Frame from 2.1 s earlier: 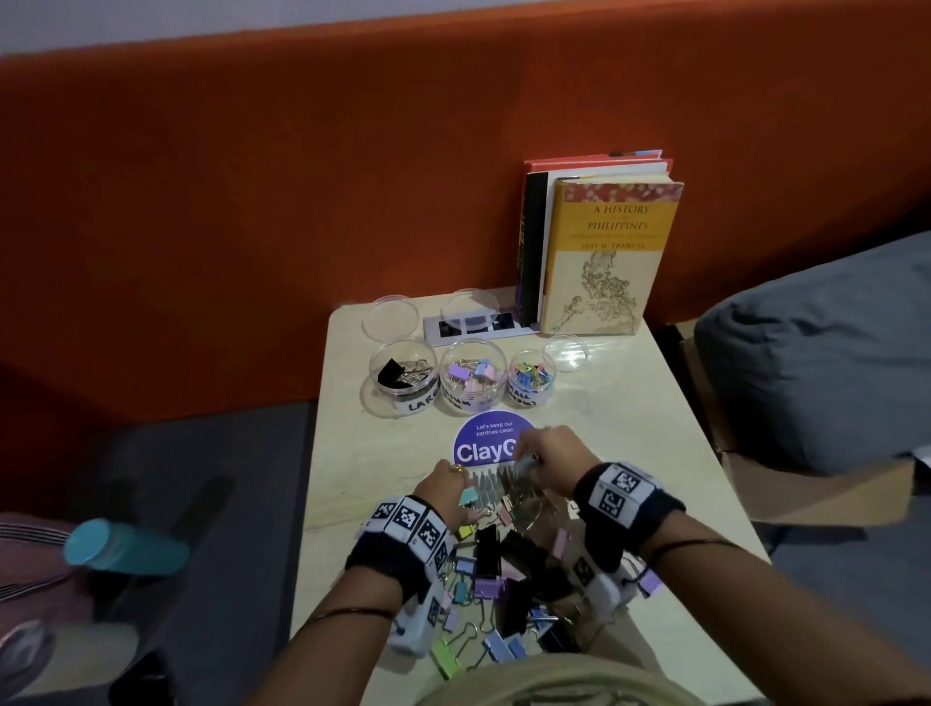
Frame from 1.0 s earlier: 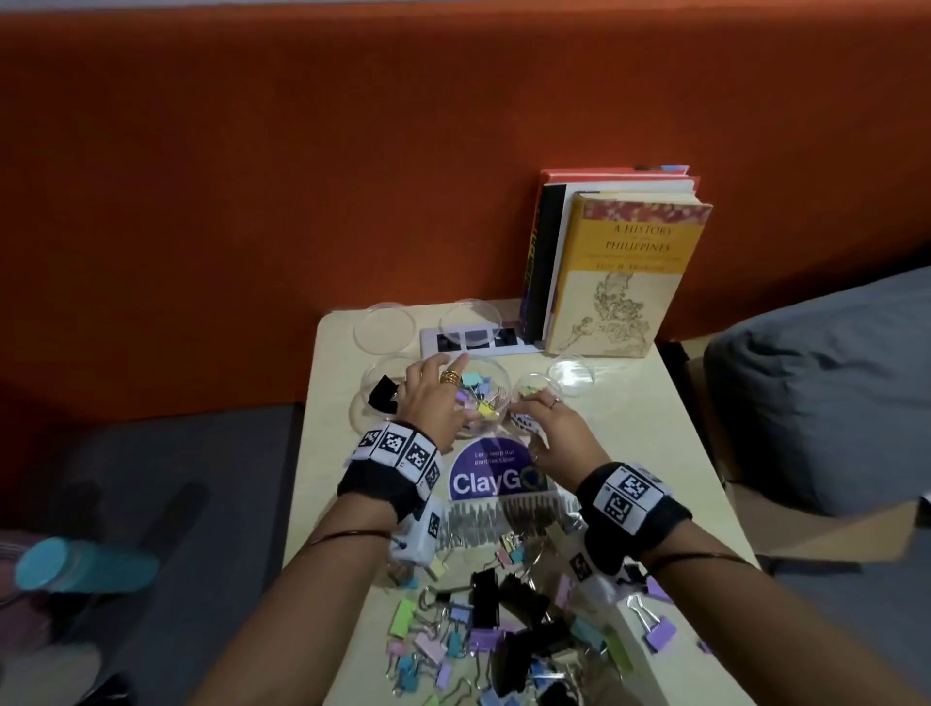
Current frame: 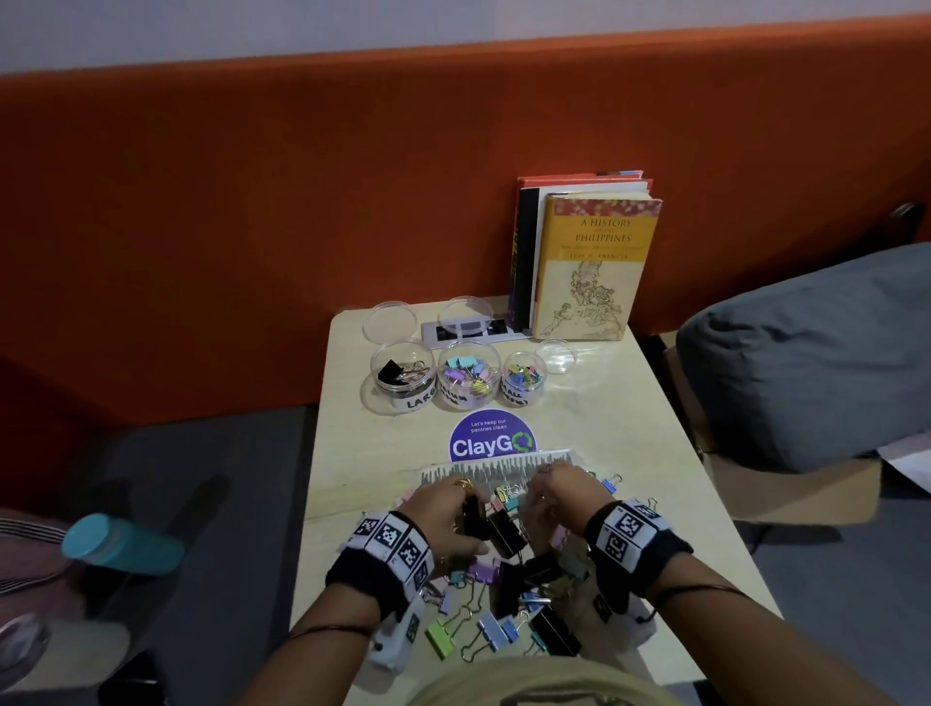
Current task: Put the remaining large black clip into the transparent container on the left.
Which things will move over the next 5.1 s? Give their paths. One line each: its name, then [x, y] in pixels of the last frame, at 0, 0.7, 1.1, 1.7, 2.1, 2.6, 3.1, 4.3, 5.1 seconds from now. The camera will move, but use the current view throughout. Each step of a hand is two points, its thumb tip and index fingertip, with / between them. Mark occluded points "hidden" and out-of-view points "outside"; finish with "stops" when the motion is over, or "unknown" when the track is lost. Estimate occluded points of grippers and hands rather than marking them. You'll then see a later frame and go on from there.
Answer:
large black binder clip: [505, 534] [418, 349] [394, 371] [413, 358] [415, 365] hidden hidden hidden hidden
large black binder clip: [473, 517] [388, 374] [388, 386] hidden hidden hidden hidden hidden hidden
left hand: [489, 548]/[488, 503] [394, 387]/[379, 351] [397, 394]/[391, 376] [410, 373]/[415, 329] [415, 378]/[421, 347] [425, 370]/[427, 349] [438, 391]/[441, 363] [429, 526]/[425, 513] [449, 431]/[446, 427]
right hand: [545, 506]/[528, 501] [437, 342]/[433, 334] [411, 366]/[413, 366] [447, 356]/[437, 349] [466, 367]/[453, 355] [474, 424]/[452, 406] [517, 432]/[499, 418] [502, 493]/[503, 505] [501, 479]/[500, 480]

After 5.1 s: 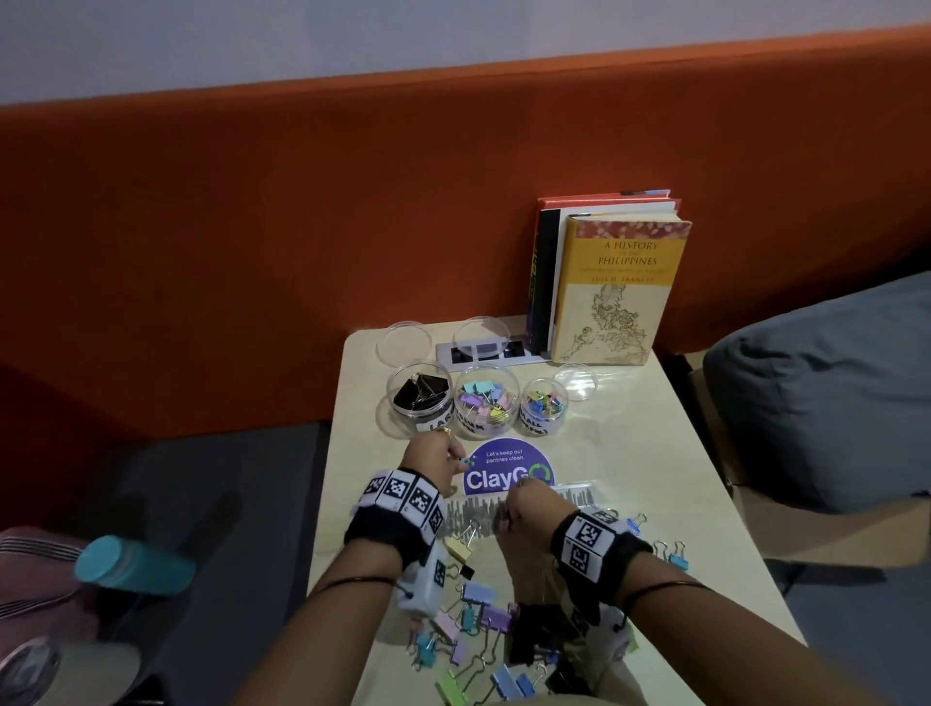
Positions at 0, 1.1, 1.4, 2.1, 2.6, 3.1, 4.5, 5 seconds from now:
large black binder clip: [616, 567] [616, 567] [616, 567] [616, 567] [622, 566] [629, 565] [472, 389] [430, 383]
left hand: [463, 464]/[460, 460] [489, 407]/[503, 395] [461, 523]/[474, 498] [468, 495]/[458, 475] [497, 412]/[487, 414] [541, 629]/[544, 584] [406, 367]/[407, 349] [420, 387]/[412, 394]
right hand: [517, 517]/[516, 517] [542, 397]/[534, 393] [567, 496]/[552, 498] [500, 432]/[502, 422] [558, 486]/[537, 482] [637, 586]/[615, 556] [482, 393]/[464, 369] [449, 387]/[427, 374]

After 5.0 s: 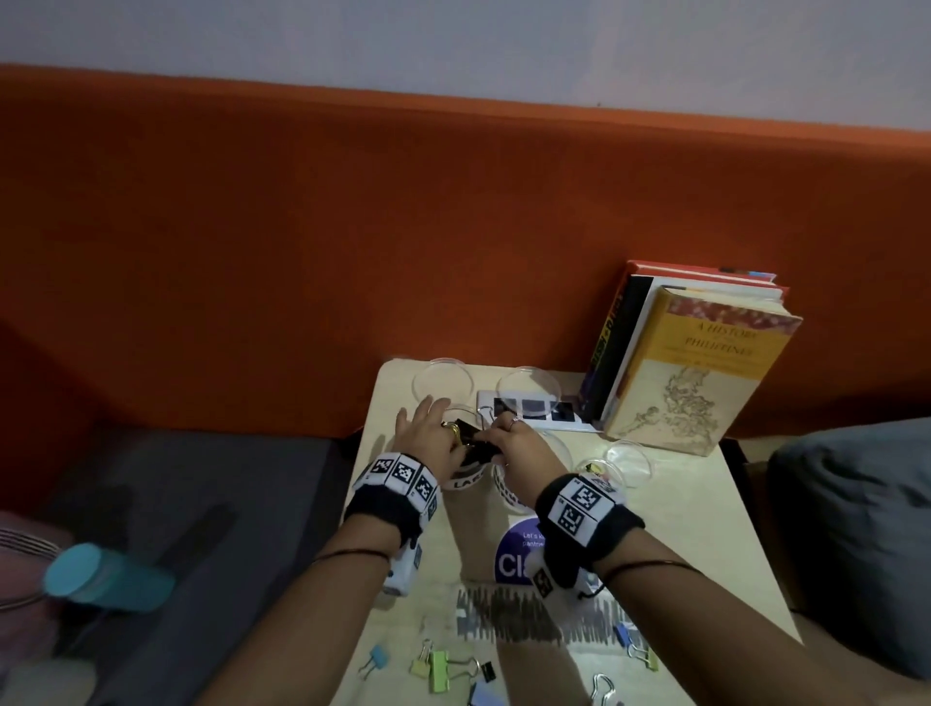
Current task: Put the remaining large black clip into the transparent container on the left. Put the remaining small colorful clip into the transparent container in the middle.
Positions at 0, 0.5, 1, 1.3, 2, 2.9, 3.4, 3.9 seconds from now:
large black binder clip: [477, 444] [459, 453] [459, 461] [459, 461] [463, 454] stops
left hand: [462, 444]/[450, 448] [420, 436]/[435, 404] [427, 474]/[440, 434] [415, 515]/[439, 447] [424, 490]/[436, 448] [425, 605]/[435, 545] [423, 693]/[433, 635] [421, 633]/[430, 602]
right hand: [499, 454]/[474, 433] [475, 457]/[457, 437] [466, 492]/[468, 436] [466, 496]/[473, 447] [482, 448]/[475, 440] [485, 589]/[472, 591] [501, 661]/[482, 654] [567, 562]/[556, 552]

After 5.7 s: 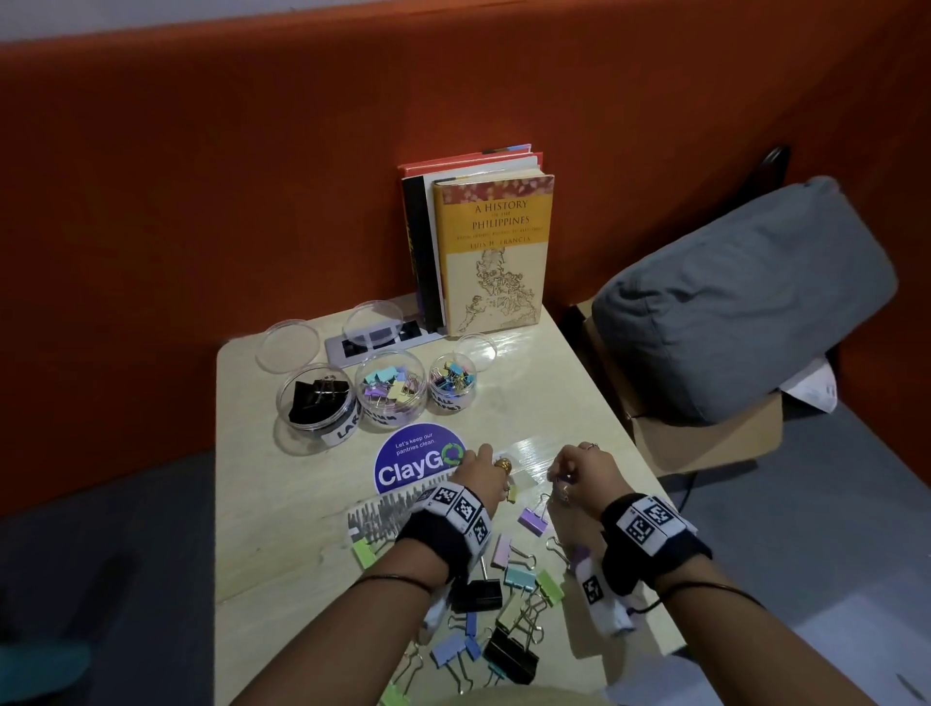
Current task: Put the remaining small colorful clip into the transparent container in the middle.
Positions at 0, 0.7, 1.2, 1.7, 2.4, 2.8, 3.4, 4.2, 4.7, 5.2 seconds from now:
purple binder clip: [532, 521] [532, 521] [532, 521] [532, 521] [532, 521] [532, 521] [532, 521] [468, 447] [428, 401] hidden
pink binder clip: [500, 550] [500, 550] [500, 550] [500, 550] [500, 550] [500, 550] [500, 550] [429, 490] [386, 454] hidden
left hand: [492, 484]/[489, 477] [480, 465]/[478, 461] [471, 379]/[447, 359] [475, 399]/[450, 368] [477, 400]/[457, 365] [477, 400]/[455, 370] [446, 417]/[423, 339] [510, 575]/[516, 535] [395, 465]/[395, 448] [396, 389]/[386, 388]
right hand: [568, 490]/[551, 481] [569, 477]/[567, 471] [573, 483]/[561, 476] [565, 483]/[545, 469] [514, 486]/[500, 474] [515, 489]/[502, 473] [464, 376]/[450, 369] [546, 512]/[535, 502] [428, 405]/[418, 397] [471, 414]/[457, 408]

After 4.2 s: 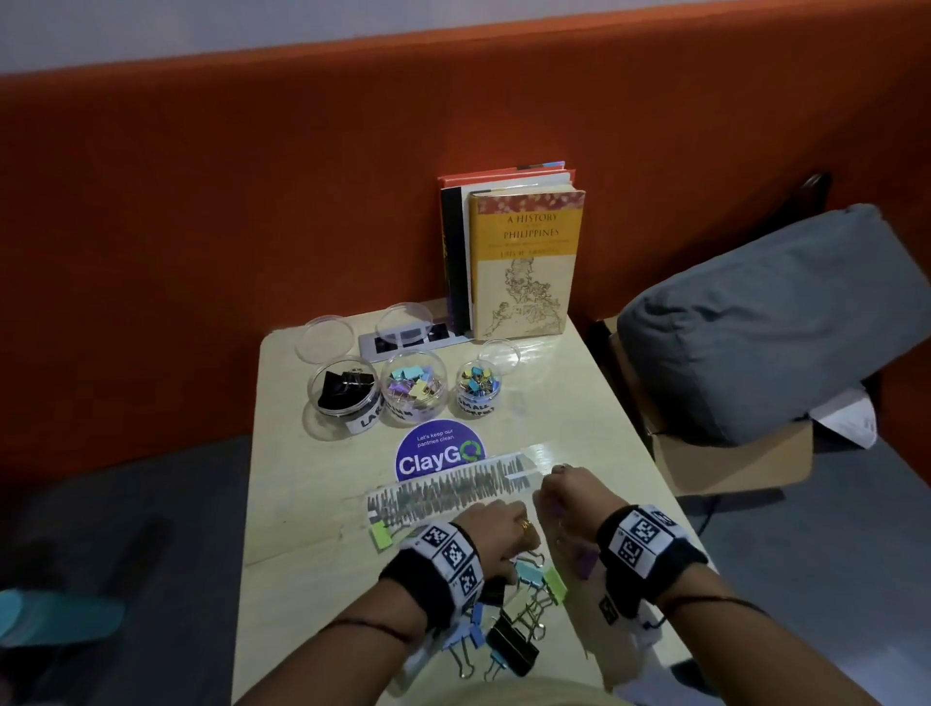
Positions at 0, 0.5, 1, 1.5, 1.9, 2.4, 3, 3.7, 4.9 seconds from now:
purple binder clip: [586, 563] [586, 563] [586, 563] [584, 568] [579, 563] [554, 583] [506, 480] [458, 377] [430, 376]
purple binder clip: [487, 442] [451, 390] hidden hidden hidden hidden hidden hidden hidden
pink binder clip: [446, 481] [408, 444] hidden hidden hidden hidden hidden hidden hidden
left hand: [518, 568]/[527, 533] [415, 454]/[417, 438] [421, 384]/[412, 383] [472, 563]/[475, 524] [540, 577]/[540, 550] [517, 590]/[518, 544] [474, 468]/[476, 464] [430, 413]/[392, 351] [404, 552]/[404, 529]
right hand: [557, 513]/[547, 503] [451, 399]/[441, 391] [490, 412]/[478, 405] [585, 560]/[565, 547] [583, 568]/[567, 552] [560, 592]/[548, 570] [555, 528]/[536, 514] [454, 390]/[442, 367] [438, 583]/[435, 567]

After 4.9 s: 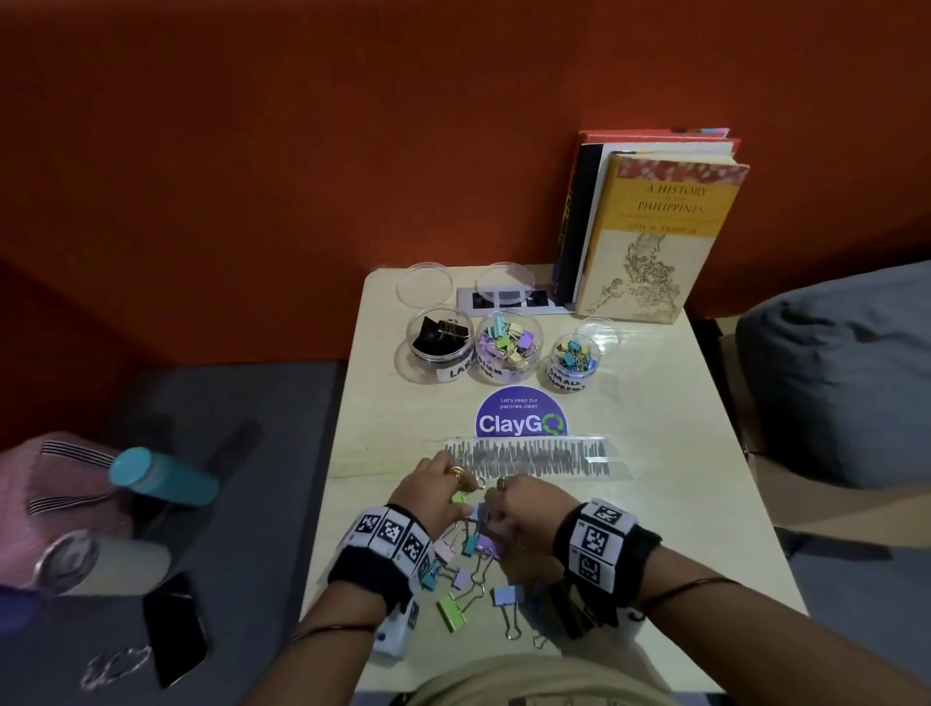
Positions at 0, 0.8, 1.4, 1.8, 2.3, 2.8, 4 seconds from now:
green binder clip: [458, 496] hidden hidden [505, 343] [505, 343] [505, 343] hidden
light blue binder clip: [499, 482] [499, 482] [499, 482] [512, 404] [528, 315] hidden hidden
left hand: [474, 504]/[477, 483] [477, 481]/[480, 455] [525, 349]/[516, 335] [498, 362]/[498, 344] [468, 393]/[486, 369] [457, 580]/[466, 531] [501, 365]/[517, 337]
right hand: [505, 542]/[503, 526] [535, 500]/[530, 490] [557, 370]/[555, 359] [502, 483]/[477, 479] [522, 358]/[524, 337] [514, 546]/[497, 540] [534, 368]/[527, 331]

